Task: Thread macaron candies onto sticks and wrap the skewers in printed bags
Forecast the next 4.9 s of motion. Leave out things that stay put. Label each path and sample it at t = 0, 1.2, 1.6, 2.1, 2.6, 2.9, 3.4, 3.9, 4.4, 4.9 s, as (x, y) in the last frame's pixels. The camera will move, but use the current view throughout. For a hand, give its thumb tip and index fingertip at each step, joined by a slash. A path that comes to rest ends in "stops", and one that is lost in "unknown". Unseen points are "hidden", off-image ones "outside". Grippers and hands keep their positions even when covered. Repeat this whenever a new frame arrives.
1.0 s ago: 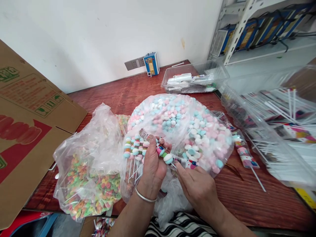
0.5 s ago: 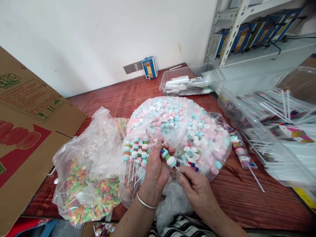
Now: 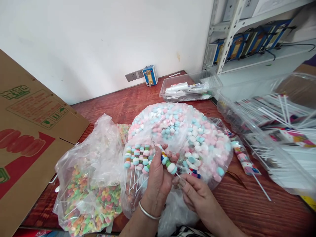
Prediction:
printed clear candy bag: (160, 153) (157, 154) (157, 154) (156, 148) (156, 152) (159, 149) (159, 150) (158, 159) (161, 160) (163, 159)
left hand: (158, 145)/(165, 146) (157, 146)/(164, 148) (154, 146)/(161, 150) (161, 149)/(162, 143) (158, 148)/(162, 145) (164, 149)/(164, 146) (159, 148)/(160, 144) (150, 144)/(156, 137) (158, 145)/(164, 144) (162, 147)/(168, 148)
right hand: (179, 181)/(174, 187) (188, 173)/(185, 182) (186, 181)/(185, 190) (188, 181)/(187, 191) (187, 186)/(184, 189) (190, 183)/(183, 181) (190, 184)/(184, 183) (186, 187)/(183, 192) (183, 185)/(180, 189) (187, 177)/(182, 179)

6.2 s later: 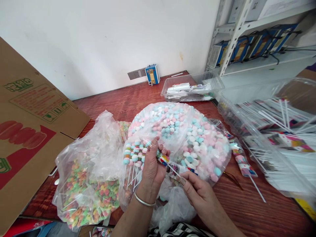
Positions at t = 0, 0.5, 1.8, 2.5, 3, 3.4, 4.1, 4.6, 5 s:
macaron candy skewer: (161, 157) (170, 145) (179, 149) (178, 158) (168, 156) (169, 154) (184, 163) (182, 158) (182, 158)
printed clear candy bag: (160, 156) (169, 143) (178, 147) (178, 158) (167, 153) (167, 151) (186, 162) (185, 157) (185, 158)
left hand: (160, 141)/(161, 139) (177, 153)/(183, 154) (181, 161)/(186, 158) (181, 165)/(182, 162) (180, 172)/(176, 170) (177, 167)/(174, 167) (171, 167)/(177, 166) (171, 162)/(173, 161) (170, 162)/(173, 161)

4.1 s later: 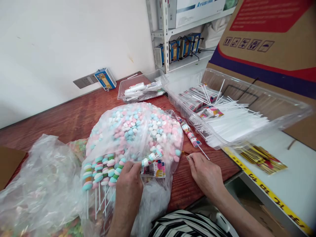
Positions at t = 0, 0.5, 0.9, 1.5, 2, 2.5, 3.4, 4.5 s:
macaron candy skewer: (150, 159) (146, 155) (147, 155) (152, 155) (157, 157) (154, 150) (148, 147) (137, 170)
printed clear candy bag: (152, 157) (148, 154) (149, 154) (154, 154) (158, 156) (155, 147) (149, 144) (137, 168)
gold twist tie: (185, 153) (183, 154) (187, 153) (188, 145) (153, 160) (151, 161) (147, 159) (145, 186)
left hand: (138, 168)/(145, 165) (136, 164)/(139, 161) (135, 164)/(138, 162) (141, 164)/(143, 161) (149, 166)/(152, 163) (151, 160)/(151, 161) (146, 162)/(149, 161) (112, 195)/(144, 180)
right hand: (189, 156)/(192, 162) (192, 155)/(191, 158) (190, 157)/(191, 157) (192, 154)/(190, 156) (156, 168)/(159, 175) (155, 163)/(155, 166) (151, 161)/(149, 164) (139, 174)/(146, 178)

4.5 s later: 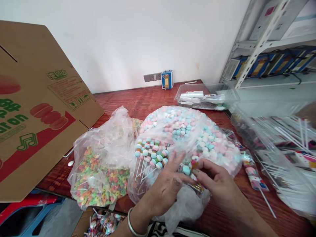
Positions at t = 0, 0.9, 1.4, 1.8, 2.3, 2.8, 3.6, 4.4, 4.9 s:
printed clear candy bag: hidden (180, 170) (188, 166) (190, 158) (182, 163) (177, 160) (180, 164) (183, 168) (181, 168)
right hand: (191, 172)/(196, 180) (190, 170)/(191, 169) (196, 158)/(194, 166) (201, 162)/(198, 161) (195, 165)/(202, 182) (195, 169)/(192, 165) (192, 166)/(185, 163) (190, 171)/(187, 168) (186, 177)/(187, 171)

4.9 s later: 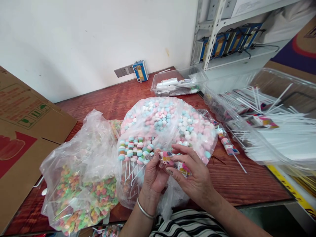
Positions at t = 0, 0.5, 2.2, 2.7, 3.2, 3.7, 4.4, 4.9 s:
printed clear candy bag: (165, 158) (100, 172) (131, 158) (139, 155) (145, 148) (148, 146) (151, 137) (151, 141)
macaron candy skewer: hidden hidden (168, 164) (166, 166) (164, 162) (163, 161) (167, 154) (166, 156)
left hand: (159, 151)/(160, 151) (95, 164)/(96, 167) (131, 153)/(131, 158) (142, 150)/(141, 152) (148, 141)/(147, 140) (148, 139)/(150, 139) (153, 138)/(156, 137) (156, 142)/(159, 145)
right hand: (170, 166)/(170, 160) (160, 170)/(155, 170) (195, 183)/(187, 182) (191, 181)/(190, 184) (183, 174)/(182, 186) (180, 180)/(176, 176) (180, 170)/(179, 179) (180, 175)/(176, 169)

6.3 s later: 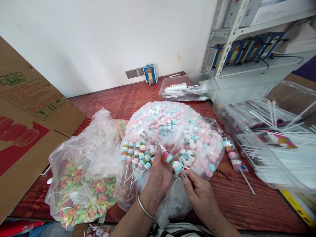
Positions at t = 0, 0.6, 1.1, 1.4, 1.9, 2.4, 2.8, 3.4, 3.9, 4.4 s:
printed clear candy bag: (155, 145) (161, 147) (157, 151) (162, 153) (161, 150) (162, 152) (161, 150) (164, 148) (163, 145) (165, 151)
left hand: (159, 145)/(168, 145) (168, 145)/(173, 149) (153, 139)/(158, 141) (160, 141)/(164, 144) (159, 143)/(160, 144) (162, 145)/(162, 146) (168, 147)/(171, 149) (167, 147)/(170, 149) (177, 149)/(179, 154) (158, 140)/(163, 144)
right hand: (182, 175)/(179, 181) (180, 174)/(178, 176) (180, 179)/(177, 182) (178, 176)/(176, 182) (181, 171)/(176, 181) (182, 180)/(177, 178) (185, 174)/(179, 174) (184, 176)/(181, 168) (186, 170)/(181, 169) (184, 175)/(180, 176)

